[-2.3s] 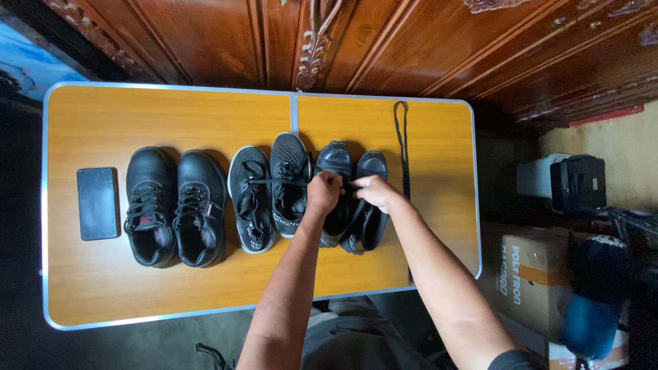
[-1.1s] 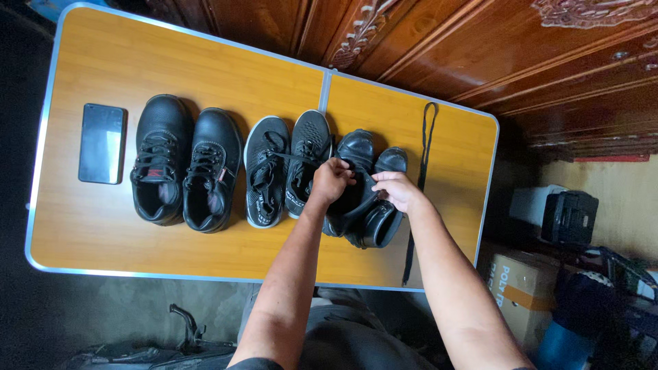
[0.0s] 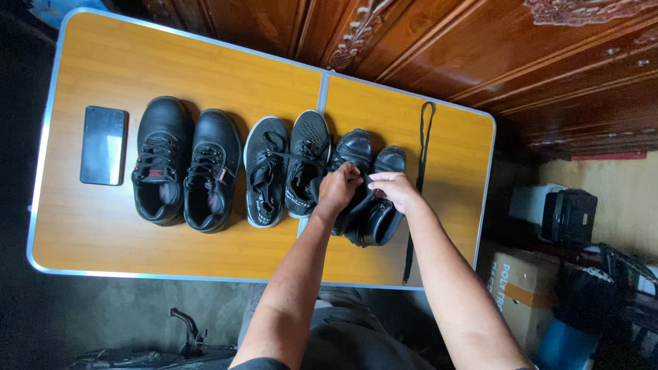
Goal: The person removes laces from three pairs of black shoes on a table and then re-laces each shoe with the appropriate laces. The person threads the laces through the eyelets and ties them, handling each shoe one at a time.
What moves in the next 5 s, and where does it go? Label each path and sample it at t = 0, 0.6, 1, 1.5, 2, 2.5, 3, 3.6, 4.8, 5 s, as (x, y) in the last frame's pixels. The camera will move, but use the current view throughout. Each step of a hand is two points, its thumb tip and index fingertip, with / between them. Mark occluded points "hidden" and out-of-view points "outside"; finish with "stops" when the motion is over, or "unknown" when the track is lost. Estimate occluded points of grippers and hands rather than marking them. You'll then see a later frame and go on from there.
black flat shoelace: (328, 168) (332, 168) (331, 169) (332, 168) (339, 168) (341, 167) (392, 186) (481, 210) (352, 166) (352, 166)
left hand: (359, 180)/(355, 173) (359, 178)/(351, 174) (361, 178)/(352, 175) (360, 181)/(356, 175) (360, 182)/(363, 175) (359, 182)/(364, 173) (332, 194)/(321, 180) (327, 201)/(321, 180) (326, 162)/(321, 163) (325, 161)/(321, 162)
right hand: (370, 186)/(368, 178) (373, 186)/(367, 178) (373, 187)/(366, 179) (374, 187)/(367, 178) (370, 183)/(364, 179) (369, 180)/(366, 181) (482, 179)/(477, 176) outside (364, 171)/(360, 173) (366, 174)/(367, 179)

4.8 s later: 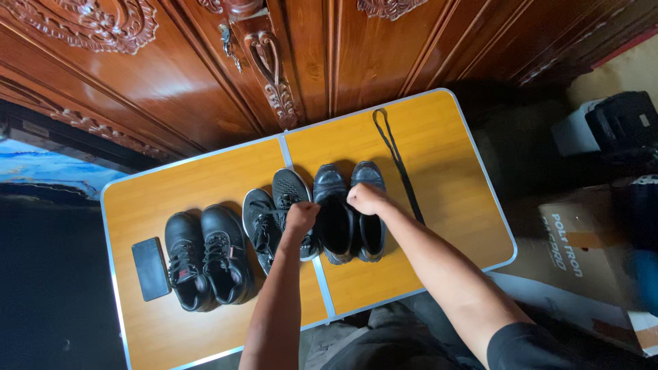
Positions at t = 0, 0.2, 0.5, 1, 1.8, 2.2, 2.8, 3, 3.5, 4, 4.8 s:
black flat shoelace: (337, 200) (337, 201) (345, 202) (356, 202) (351, 203) (350, 206) (352, 204) (349, 207) (339, 211) (335, 216) (330, 216)
left hand: (318, 207)/(317, 209) (313, 207)/(313, 209) (307, 218)/(302, 213) (349, 198)/(358, 200) (351, 201)/(353, 197) (345, 202)/(342, 195) (342, 206)/(339, 196) (343, 205)/(337, 196) (327, 218)/(326, 220) stops
right hand: (349, 200)/(348, 203) (352, 202)/(357, 205) (369, 173)/(372, 167) (366, 190)/(347, 182) (349, 191)/(342, 189) (352, 202)/(354, 206) (355, 196)/(352, 202) (353, 203)/(354, 207) (345, 212)/(347, 212) (341, 214)/(344, 214) (334, 219)/(339, 218)

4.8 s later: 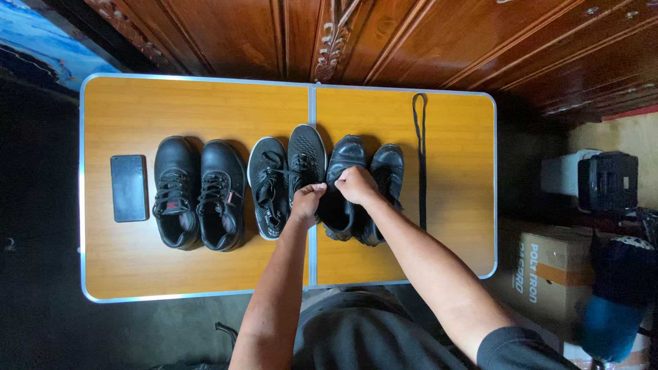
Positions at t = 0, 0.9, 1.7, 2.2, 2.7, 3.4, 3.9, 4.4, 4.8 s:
black flat shoelace: (331, 179) (318, 174) (317, 170) (306, 169) (313, 185) (330, 180) (336, 167) (340, 166) (341, 165)
left hand: (325, 184)/(327, 186) (271, 161)/(273, 162) (320, 175)/(329, 164) (315, 181)/(318, 178) (282, 192)/(283, 189) (316, 192)/(314, 189) (328, 157)/(327, 162) (335, 159)/(324, 159) (339, 159)/(330, 155)
right hand: (336, 183)/(341, 184) (369, 145)/(364, 142) (346, 169)/(341, 164) (347, 170)/(343, 167) (361, 165)/(358, 161) (363, 186)/(358, 173) (362, 185)/(359, 171) (361, 186)/(362, 170) (362, 194)/(363, 177)

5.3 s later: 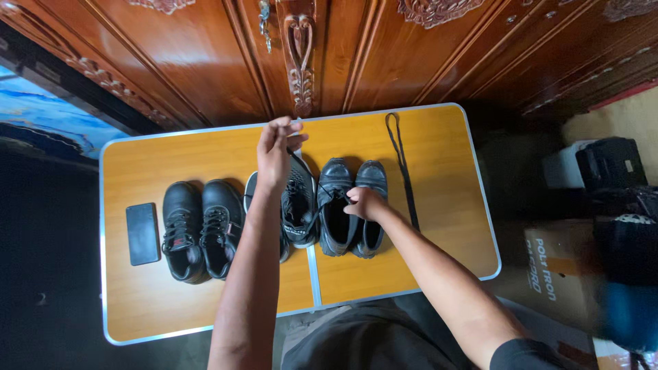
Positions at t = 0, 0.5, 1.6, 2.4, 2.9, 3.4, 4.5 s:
black flat shoelace: (311, 183) (332, 191) (333, 188) (330, 198) (327, 200) (325, 199) (335, 195)
left hand: (283, 129)/(290, 123) (344, 205)/(351, 206) (337, 170)/(344, 180) (337, 212)/(339, 211) (343, 211)/(345, 210) (342, 211)/(345, 212) (346, 212)/(346, 200)
right hand: (345, 210)/(347, 192) (338, 166)/(324, 160) (347, 177)/(337, 170) (360, 208)/(357, 202) (363, 210)/(359, 203) (361, 210)/(357, 203) (361, 198)/(361, 199)

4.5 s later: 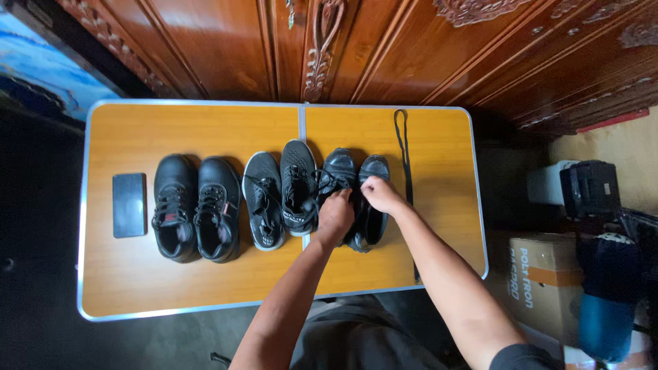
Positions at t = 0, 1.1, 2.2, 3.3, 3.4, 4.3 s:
black flat shoelace: (339, 182) (400, 195) (353, 188) (332, 189) stops
left hand: (349, 200)/(350, 188) (337, 205)/(321, 191) (358, 213)/(351, 207) (313, 208)/(316, 203) (315, 209)/(318, 203) (313, 202)/(317, 199)
right hand: (364, 188)/(363, 189) (441, 163)/(440, 161) (369, 179)/(369, 177) (333, 195)/(332, 192) stops

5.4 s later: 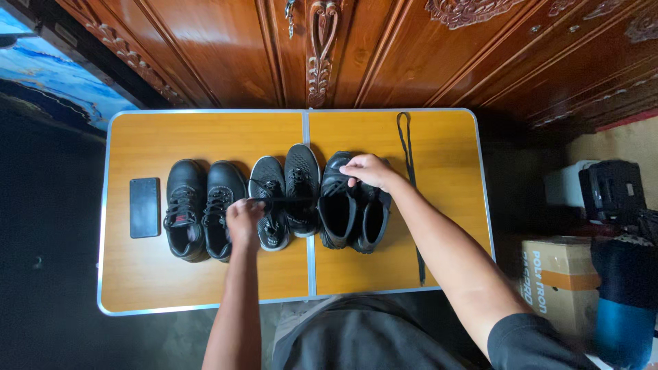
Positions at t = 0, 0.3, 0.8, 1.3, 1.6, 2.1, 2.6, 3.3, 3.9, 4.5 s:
black flat shoelace: (303, 198) (291, 207) (328, 189) (325, 188) (325, 194) (332, 183) (326, 188) (329, 175) (338, 174) (334, 173)
left hand: (242, 202)/(250, 201) (217, 231)/(228, 236) (318, 194)/(320, 189) (305, 193)/(307, 193) (308, 216)/(309, 216) (325, 200)/(329, 190) (316, 186)/(311, 187) (315, 142)/(324, 142) (328, 177)/(330, 170) (326, 149)/(328, 148)
right hand: (343, 171)/(344, 174) (339, 178)/(341, 181) (354, 177)/(351, 176) (351, 197)/(350, 188) (353, 197)/(350, 181) (352, 204)/(359, 191) (354, 204)/(361, 196) stops

